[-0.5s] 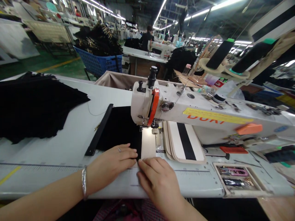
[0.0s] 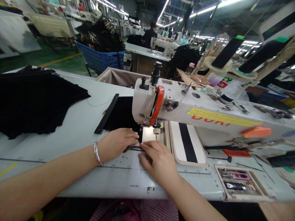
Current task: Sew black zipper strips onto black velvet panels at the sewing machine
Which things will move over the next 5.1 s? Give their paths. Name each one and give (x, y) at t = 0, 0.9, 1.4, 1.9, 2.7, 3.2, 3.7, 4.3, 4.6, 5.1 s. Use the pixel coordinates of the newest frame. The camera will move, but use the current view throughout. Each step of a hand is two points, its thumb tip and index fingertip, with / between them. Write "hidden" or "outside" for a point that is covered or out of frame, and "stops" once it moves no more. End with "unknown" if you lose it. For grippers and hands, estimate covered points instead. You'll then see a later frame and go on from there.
black velvet zipper panel: (120, 114) (121, 105) (121, 103) hidden hidden hidden hidden hidden hidden hidden
beige panel with black stripe: (148, 134) (152, 130) hidden hidden hidden hidden hidden hidden hidden hidden
beige panel with black stripe: (188, 144) (188, 144) (188, 144) (186, 138) (227, 159) (148, 200) (136, 180) (134, 176) (134, 175) (135, 173)
left hand: (130, 142)/(138, 144) (134, 129)/(140, 133) (135, 124)/(138, 124) (130, 129)/(134, 122) (125, 139)/(129, 133) (133, 159)/(134, 146) (137, 148)/(143, 142) (136, 142)/(143, 137) (136, 142)/(143, 136) (103, 124)/(110, 120)
right hand: (142, 155)/(140, 146) (142, 144)/(143, 134) (145, 144)/(141, 140) (175, 157)/(182, 138) (253, 197)/(245, 176) unknown

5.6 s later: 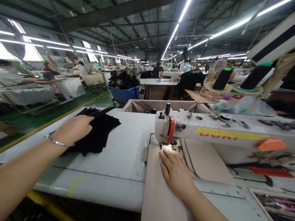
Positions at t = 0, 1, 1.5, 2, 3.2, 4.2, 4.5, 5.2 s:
beige panel with black stripe: (162, 187) (173, 202) (175, 199) (176, 199) (176, 201) (173, 183) (172, 172) (170, 161)
black velvet zipper panel: (104, 145) (140, 192) (144, 184) (146, 184) (144, 183) (143, 173) (143, 164) (145, 147)
right hand: (164, 164)/(160, 153) (164, 162)/(162, 152) (162, 163)/(162, 151) (162, 163)/(162, 150) (164, 168)/(163, 156) outside/(165, 207) (171, 207)/(164, 194) (168, 193)/(164, 179)

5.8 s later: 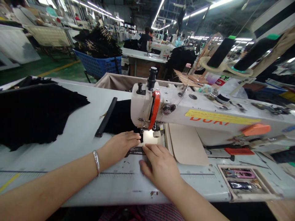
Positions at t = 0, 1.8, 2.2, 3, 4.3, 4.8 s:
beige rounded panel: (188, 145) (190, 144) (191, 144) (144, 192) (136, 182) (137, 189)
black velvet zipper panel: (39, 115) (39, 115) (39, 115) (39, 115) (19, 110) (78, 165)
left hand: (132, 143)/(140, 144) (129, 138)/(134, 129) (124, 144)/(129, 136) (134, 158)/(144, 152) (49, 117)/(52, 115) (99, 134)/(103, 126)
right hand: (143, 161)/(143, 148) (177, 162)/(181, 141) (183, 164)/(182, 142) (166, 216)/(164, 187) (144, 159)/(140, 146) (141, 153)/(140, 139)

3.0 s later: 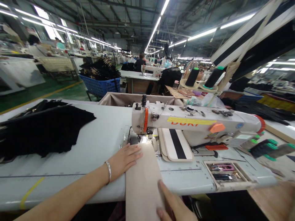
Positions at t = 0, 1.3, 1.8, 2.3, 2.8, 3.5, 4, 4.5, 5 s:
beige rounded panel: (144, 183) (137, 174) (138, 179) (140, 178) (150, 180) (151, 178) (150, 178) (150, 170) (148, 165)
black velvet zipper panel: (48, 130) (49, 127) (92, 166) (96, 172) (118, 180) (118, 175) (118, 175) (117, 174) (117, 165)
left hand: (135, 160)/(143, 154) (68, 131)/(69, 129) (107, 141)/(109, 135) (108, 132)/(107, 131) (136, 142)/(136, 143) (136, 150)/(140, 146) (133, 166)/(140, 157) (119, 216)/(139, 206) (130, 182)/(143, 170)
right hand: (163, 205)/(160, 180) (143, 159)/(139, 148) (140, 154)/(139, 143) (141, 153)/(139, 143) (141, 153)/(140, 142) (140, 153)/(140, 143) (142, 164)/(140, 153) (148, 210)/(142, 205) (144, 201)/(139, 195)

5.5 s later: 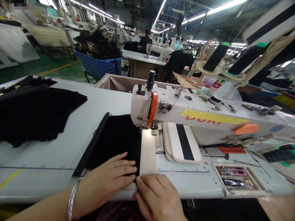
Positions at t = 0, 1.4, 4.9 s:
beige rounded panel: (148, 153) (146, 132) hidden
black velvet zipper panel: (114, 144) (118, 110) hidden
beige panel with black stripe: (184, 142) (184, 142) (138, 176)
left hand: (123, 181)/(137, 182) (133, 131)/(139, 134) (137, 144)/(144, 138)
right hand: (141, 191)/(136, 181) (140, 146)/(140, 135) unknown

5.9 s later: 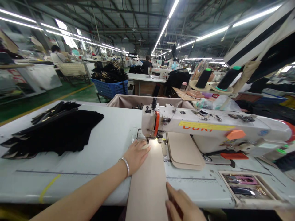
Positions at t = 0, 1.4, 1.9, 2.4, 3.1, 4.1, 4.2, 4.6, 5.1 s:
beige panel with black stripe: (148, 182) (149, 184) (149, 186) (150, 183) (161, 187) (159, 190) (160, 192) (159, 177) (159, 181)
black velvet zipper panel: (60, 132) (85, 146) (107, 183) (118, 181) (132, 178) (131, 178) (131, 179) (129, 172) (128, 176)
left hand: (148, 154)/(153, 149) (101, 148)/(105, 140) (126, 142)/(127, 139) unknown
right hand: (167, 200)/(165, 184) (151, 157)/(148, 148) (151, 157)/(148, 147) (151, 156)/(148, 147) (149, 156)/(149, 145) (150, 156)/(149, 146) (151, 160)/(150, 150) outside/(152, 213) outside/(151, 219)

